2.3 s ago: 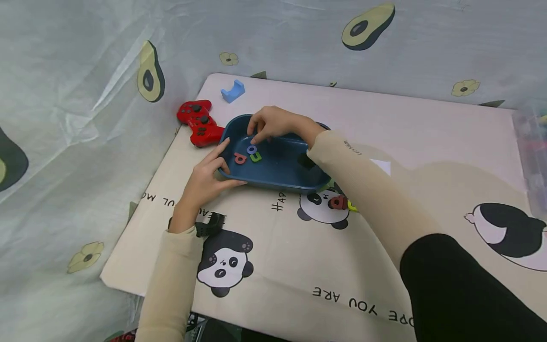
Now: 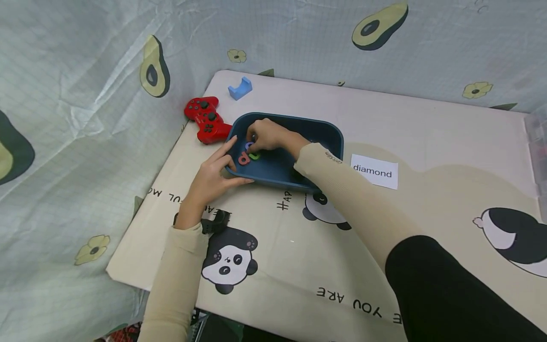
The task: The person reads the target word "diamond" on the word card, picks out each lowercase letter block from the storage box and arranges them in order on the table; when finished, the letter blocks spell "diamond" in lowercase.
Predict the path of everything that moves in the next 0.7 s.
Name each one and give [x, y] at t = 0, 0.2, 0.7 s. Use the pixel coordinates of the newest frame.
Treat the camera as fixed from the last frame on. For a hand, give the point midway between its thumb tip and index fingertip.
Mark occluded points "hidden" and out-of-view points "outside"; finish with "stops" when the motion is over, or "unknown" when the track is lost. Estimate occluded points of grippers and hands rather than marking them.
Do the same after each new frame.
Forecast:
purple letter o block: [250, 145] [250, 143] [266, 127]
right hand: [244, 146] [245, 143] [261, 129]

